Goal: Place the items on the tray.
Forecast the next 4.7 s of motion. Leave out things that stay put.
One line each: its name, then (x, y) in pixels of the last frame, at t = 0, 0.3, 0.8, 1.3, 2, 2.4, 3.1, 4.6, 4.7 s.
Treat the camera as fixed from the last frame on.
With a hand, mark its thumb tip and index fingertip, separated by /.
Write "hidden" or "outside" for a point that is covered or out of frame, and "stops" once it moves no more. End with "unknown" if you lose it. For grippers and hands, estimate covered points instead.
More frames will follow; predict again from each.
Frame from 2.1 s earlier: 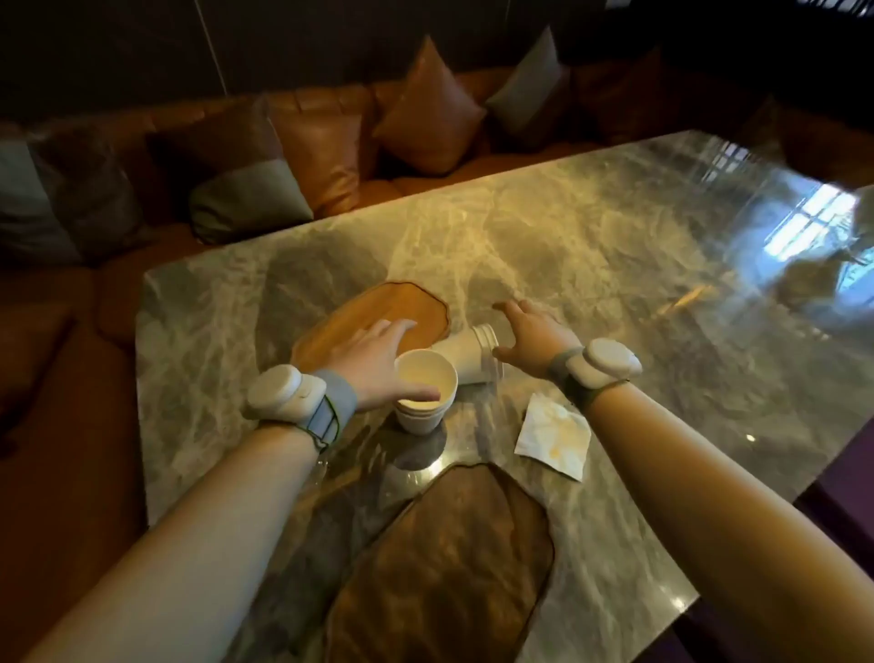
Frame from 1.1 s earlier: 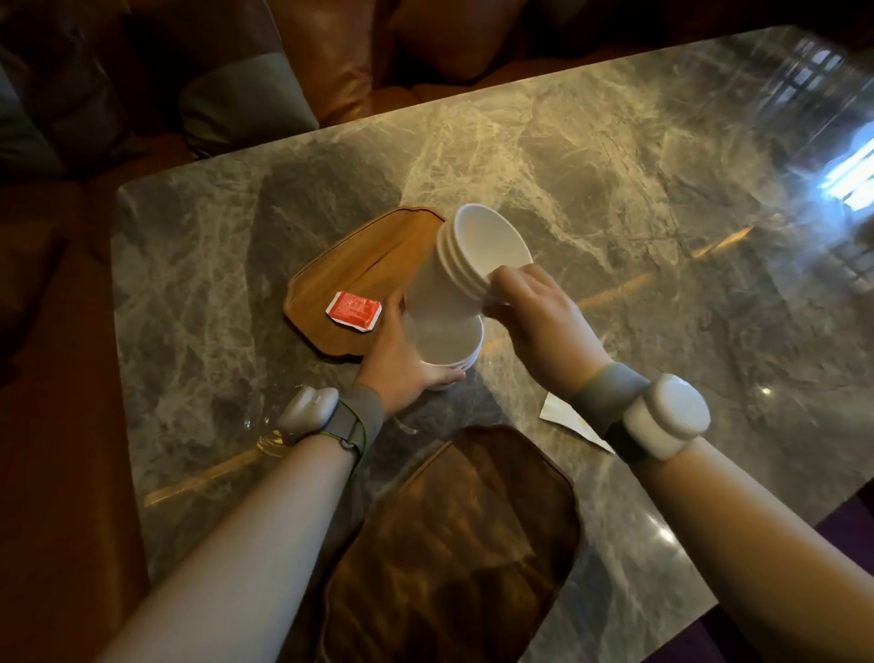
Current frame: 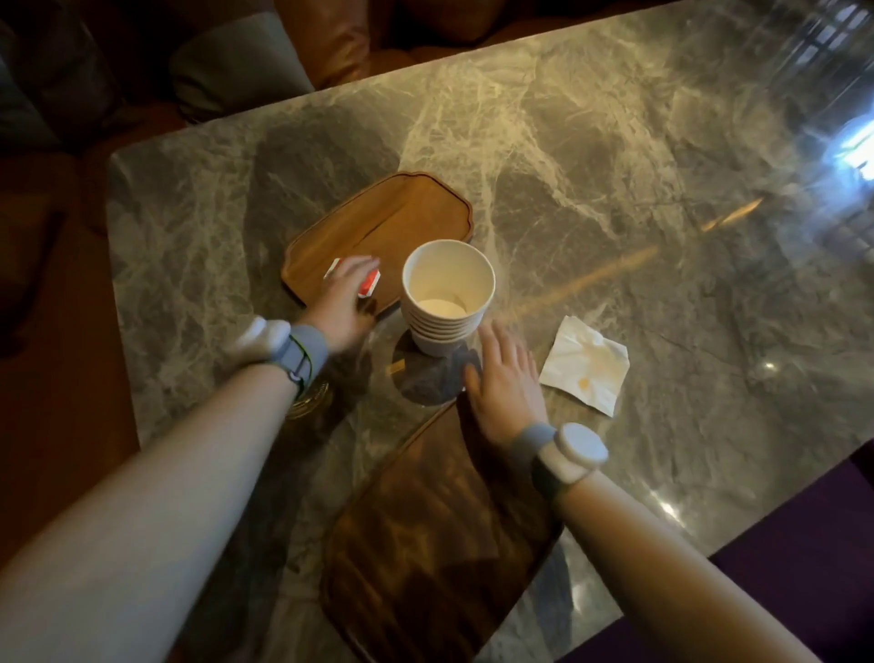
red sauce packet: (361, 280) (362, 279) (361, 276) (301, 277) (253, 335) (226, 368) stops
light brown oval wooden tray: (380, 242) (380, 242) (380, 242) (380, 242) (380, 242) (377, 218) (371, 176) (456, 529) (457, 524)
left hand: (367, 309)/(373, 252) (360, 288)/(359, 252) (358, 284)/(347, 266) (283, 276)/(282, 279) (266, 336)/(263, 330) unknown
right hand: (466, 360)/(478, 320) (457, 374)/(469, 336) (456, 376)/(468, 337) (458, 375)/(467, 338) (517, 328)/(518, 309) (476, 204)/(487, 187) (481, 153)/(488, 127) (577, 451)/(568, 414) (577, 444)/(566, 410)

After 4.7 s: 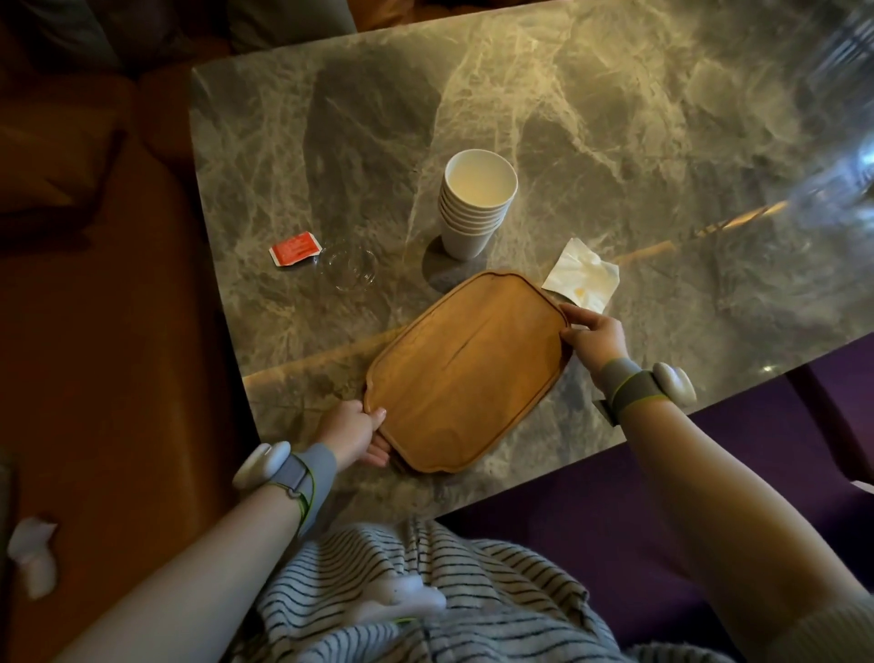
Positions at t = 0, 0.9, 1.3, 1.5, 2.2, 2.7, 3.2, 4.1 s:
red sauce packet: (295, 249) (295, 249) (295, 249) (303, 242) (350, 226) (494, 330) (476, 321) (476, 321)
stained white paper napkin: (582, 276) (582, 276) (580, 268) (582, 271) (566, 244) (540, 325) (526, 327) (526, 323)
clear plastic lid: (352, 268) (352, 268) (352, 268) (352, 268) (352, 268) (352, 268) (374, 281) (467, 339)
left hand: (381, 411)/(374, 421) (361, 425)/(366, 455) (343, 268)/(319, 240) (331, 259)/(308, 230) (331, 238)/(344, 217) (492, 343)/(497, 299) (390, 296)/(370, 258) (458, 372)/(486, 334)
right hand: (567, 334)/(562, 310) (572, 330)/(555, 316) (539, 282)/(562, 259) (538, 282)/(576, 258) (565, 275)/(561, 246) (507, 358)/(517, 318) (527, 337)/(526, 304) (527, 336)/(525, 305)

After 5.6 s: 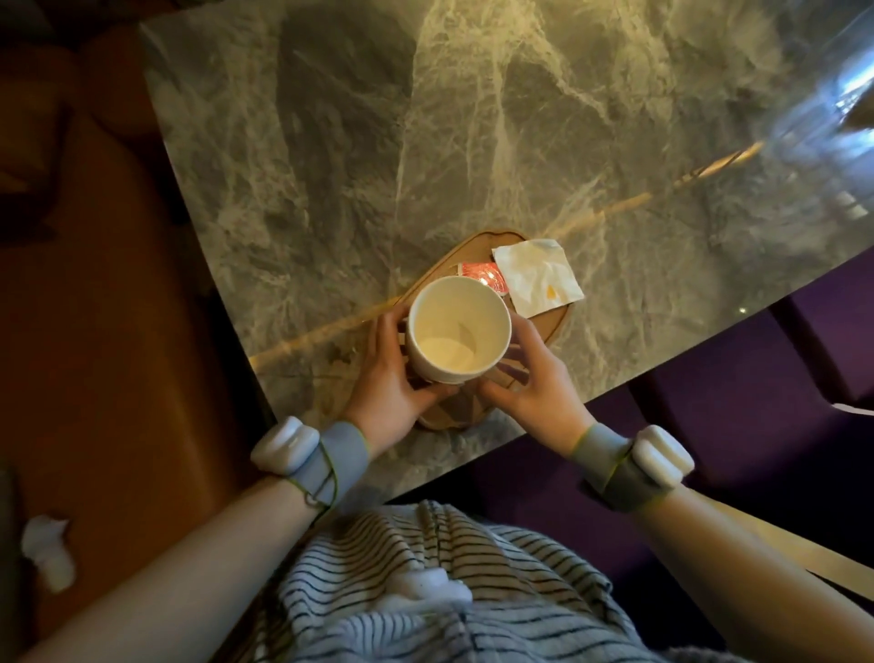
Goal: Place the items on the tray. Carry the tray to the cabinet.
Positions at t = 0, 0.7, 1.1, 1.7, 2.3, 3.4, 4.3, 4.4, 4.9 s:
light brown oval wooden tray: (472, 328) (471, 332) (448, 319) (256, 37) outside hidden hidden hidden hidden
dark brown oval wooden tray: hidden hidden hidden (304, 161) outside hidden hidden hidden hidden
stained white paper napkin: (538, 276) (530, 279) (513, 268) outside outside hidden hidden hidden hidden
left hand: (459, 386)/(418, 308) (404, 383)/(396, 379) (372, 359)/(333, 350) (45, 34)/(48, 18) unknown
right hand: (472, 387)/(482, 315) (511, 262)/(549, 258) (494, 248)/(528, 246) outside unknown

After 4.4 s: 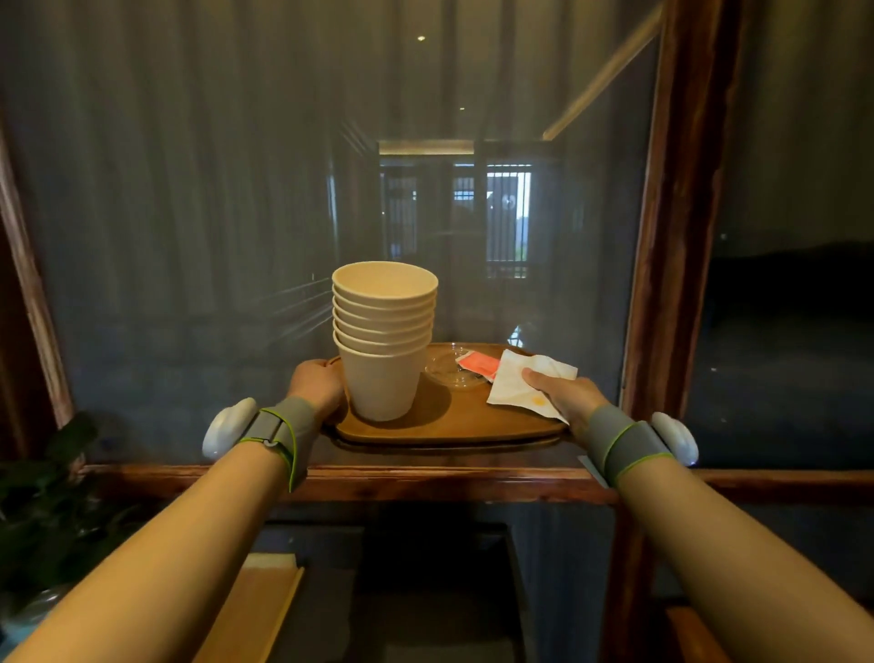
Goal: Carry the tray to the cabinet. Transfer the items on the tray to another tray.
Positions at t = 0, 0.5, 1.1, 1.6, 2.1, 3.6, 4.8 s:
stack of white paper cups: (382, 383) (382, 383) (382, 383) (382, 383) (382, 383) (310, 563) (198, 565)
stack of white paper cups: (385, 303) (385, 303) (385, 303) (385, 303) (385, 303) (312, 523) (195, 525)
light brown oval wooden tray: (445, 395) (385, 435) (382, 586) (390, 640) (405, 627) (398, 606) (398, 606)
dark brown oval wooden tray: (445, 446) (387, 485) outside hidden hidden hidden hidden
stained white paper napkin: (531, 384) (450, 421) (444, 570) (447, 633) (451, 622) (429, 606) (429, 606)
clear plastic lid: (455, 366) (455, 366) (455, 366) (455, 366) (455, 366) hidden (239, 573)
left hand: (333, 377)/(346, 392) (300, 422)/(307, 430) (307, 551)/(309, 551) (311, 619)/(318, 612) (323, 609)/(331, 605) (356, 620)/(339, 565) (216, 595)/(179, 587)
right hand: (516, 368)/(545, 382) (453, 416)/(479, 427) (448, 565)/(474, 571) (452, 617)/(484, 636) (467, 611)/(500, 630) (395, 571)/(392, 547) (245, 591)/(255, 572)

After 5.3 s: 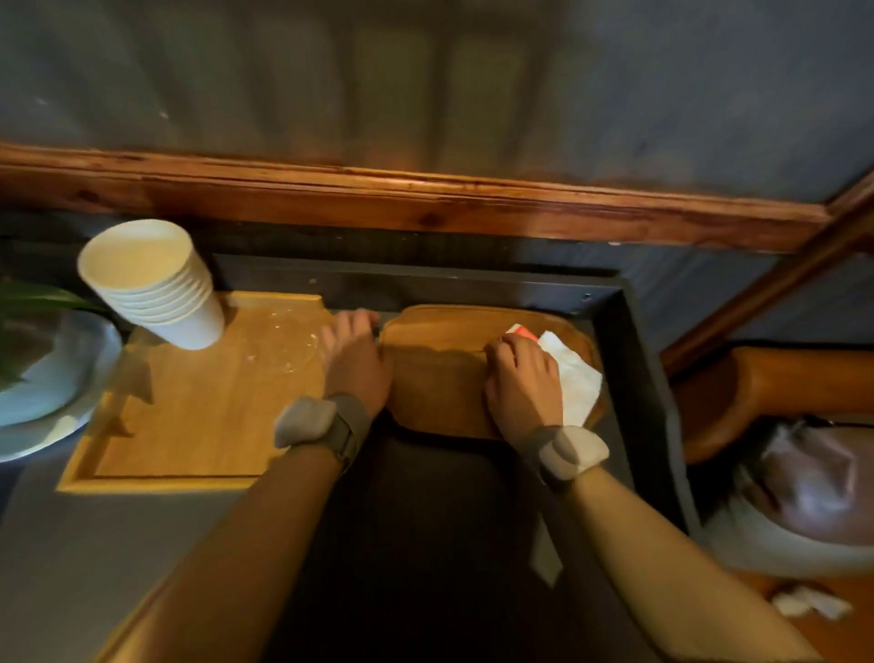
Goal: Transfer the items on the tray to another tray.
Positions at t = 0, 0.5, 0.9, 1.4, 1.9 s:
red sauce packet: (522, 334) (523, 344) (491, 333) (194, 382) hidden
stained white paper napkin: (569, 377) (555, 369) (523, 338) (247, 388) (264, 424)
left hand: (387, 345)/(380, 320) (517, 356)/(527, 317) (489, 334)/(487, 320) (172, 410)/(181, 367) (206, 400)/(183, 369)
right hand: (490, 376)/(495, 349) (524, 397)/(546, 349) (528, 367)/(527, 336) (279, 390)/(252, 357) (298, 392)/(294, 365)

